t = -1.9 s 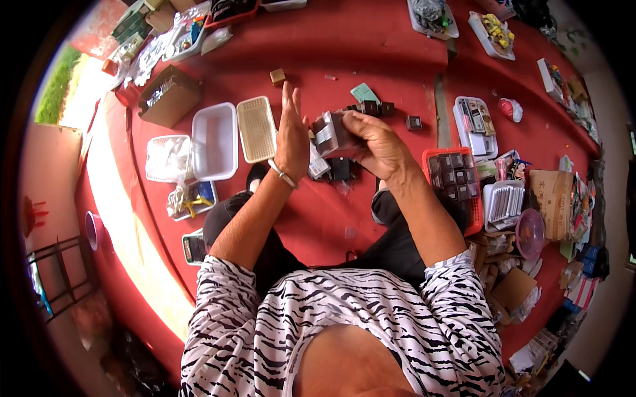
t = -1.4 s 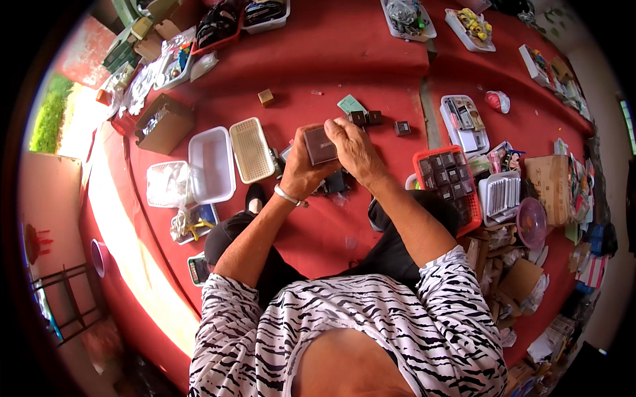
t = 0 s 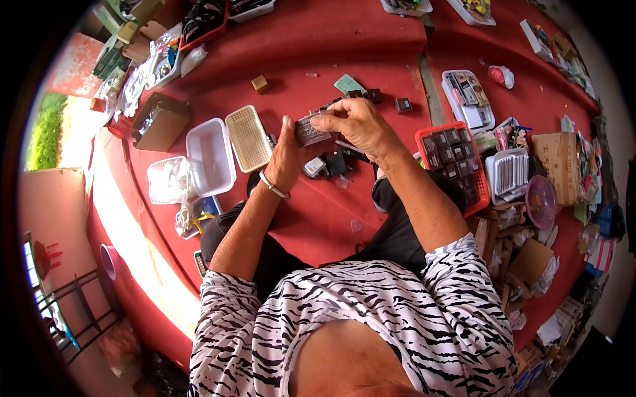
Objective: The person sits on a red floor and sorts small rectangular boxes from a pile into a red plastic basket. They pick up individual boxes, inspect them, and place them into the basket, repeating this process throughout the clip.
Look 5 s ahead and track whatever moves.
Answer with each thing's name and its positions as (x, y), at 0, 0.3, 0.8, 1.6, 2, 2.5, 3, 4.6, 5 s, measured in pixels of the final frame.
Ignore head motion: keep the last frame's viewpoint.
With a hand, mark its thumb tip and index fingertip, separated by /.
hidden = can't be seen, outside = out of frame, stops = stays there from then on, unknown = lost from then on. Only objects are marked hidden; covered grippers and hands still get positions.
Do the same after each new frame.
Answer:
small dark brown box: (313, 130) (312, 131) (305, 134) (323, 138) (314, 150) (317, 133) (306, 134) (428, 86) (457, 200)
left hand: (288, 118)/(323, 118) (289, 122)/(320, 124) (301, 131)/(321, 131) (325, 147)/(324, 129) (337, 159)/(323, 134) (301, 127)/(322, 125) (281, 117)/(318, 119) (272, 130)/(283, 122) (303, 148)/(307, 145)
right hand: (316, 126)/(325, 119) (300, 144)/(321, 114) (319, 124)/(316, 101) (339, 97)/(345, 94) (305, 111)/(321, 87) (323, 159)/(311, 105) (321, 143)/(308, 110) (429, 118)/(434, 73) (457, 213)/(460, 194)

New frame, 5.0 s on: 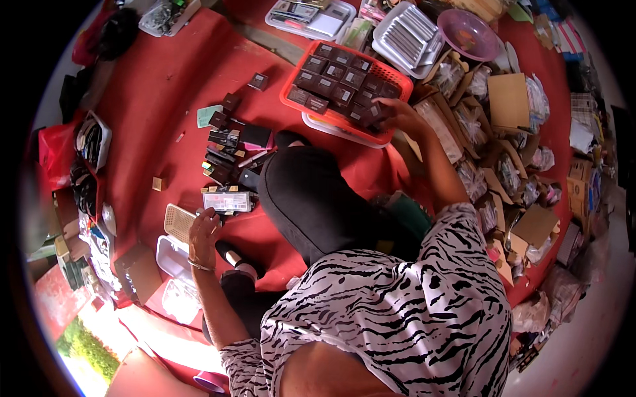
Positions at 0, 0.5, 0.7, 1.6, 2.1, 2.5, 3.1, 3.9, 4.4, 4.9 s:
small dark brown box: (375, 115) (365, 107) (369, 105) (344, 111) (339, 111) hidden hidden hidden (340, 112) (340, 112)
small dark brown box: (219, 120) (219, 120) (219, 120) (219, 120) (219, 120) (219, 120) (219, 120) (221, 121) (403, 83) (389, 87)
left hand: (204, 218)/(208, 209) (220, 213)/(220, 205) (220, 216)/(221, 207) (228, 218)/(229, 208) (232, 219)/(233, 210) (235, 219)/(228, 205) (252, 254)/(246, 244) (255, 244)/(250, 232) (260, 234)/(253, 218) (258, 231)/(251, 220)
right hand: (385, 126)/(372, 106) (353, 114)/(376, 103) (361, 114)/(380, 99) (345, 110)/(356, 110) (342, 105)/(356, 94) (306, 113)/(306, 89) (230, 106)/(225, 105) (231, 128)/(222, 112) (390, 87)/(401, 87) (388, 91)/(393, 88)

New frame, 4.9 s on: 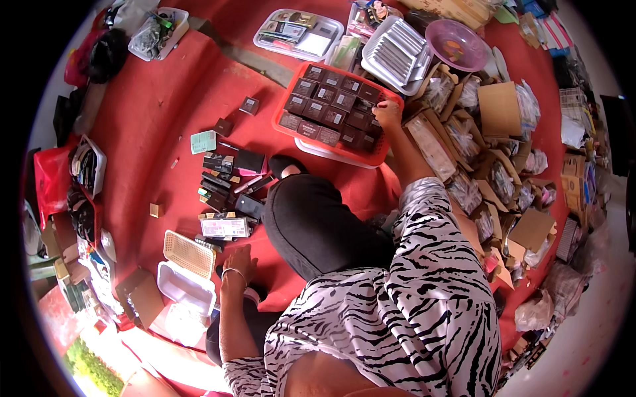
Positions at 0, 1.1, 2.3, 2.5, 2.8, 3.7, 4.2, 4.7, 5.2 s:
small dark brown box: (380, 105) (372, 97) (379, 92) (375, 93) (370, 110) (366, 107) hidden hidden hidden
left hand: (258, 257)/(251, 246) (258, 261)/(250, 248) (257, 262)/(250, 250) (257, 262)/(250, 249) (257, 262)/(249, 248) (256, 265)/(250, 251) (257, 253)/(250, 247) (201, 262)/(197, 255) (214, 258)/(216, 251)
right hand: (379, 109)/(384, 106) (376, 99)/(384, 93) (382, 93)/(393, 92) (376, 99)/(383, 86) (370, 119)/(377, 101) (365, 102)/(377, 85) (349, 97)/(360, 85) (255, 92)/(255, 87) (181, 212)/(178, 199)

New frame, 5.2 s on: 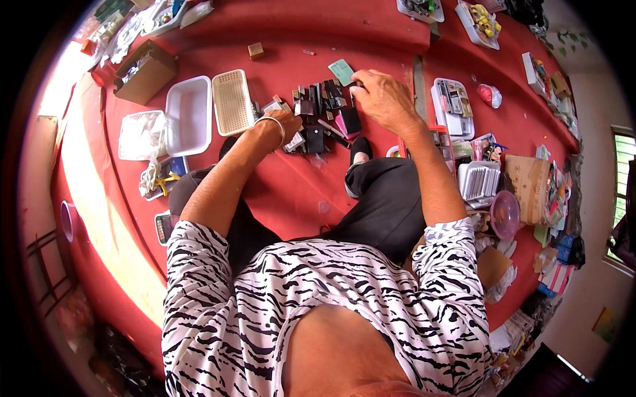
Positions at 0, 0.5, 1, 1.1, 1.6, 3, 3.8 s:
small dark brown box: (304, 107) (304, 107) (304, 107) (304, 107) (304, 107) (304, 107) (329, 50)
left hand: (282, 131)/(286, 129) (279, 169)/(284, 163) (283, 180)/(288, 168) (282, 184)/(286, 175) (285, 185)/(290, 178) (291, 185)/(291, 176) (312, 100)/(304, 79)
right hand: (356, 88)/(361, 82) (360, 113)/(357, 113) (362, 121)/(357, 118) (362, 122)/(357, 119) (361, 121)/(357, 119) (301, 119)/(295, 101) (342, 68)/(326, 38)

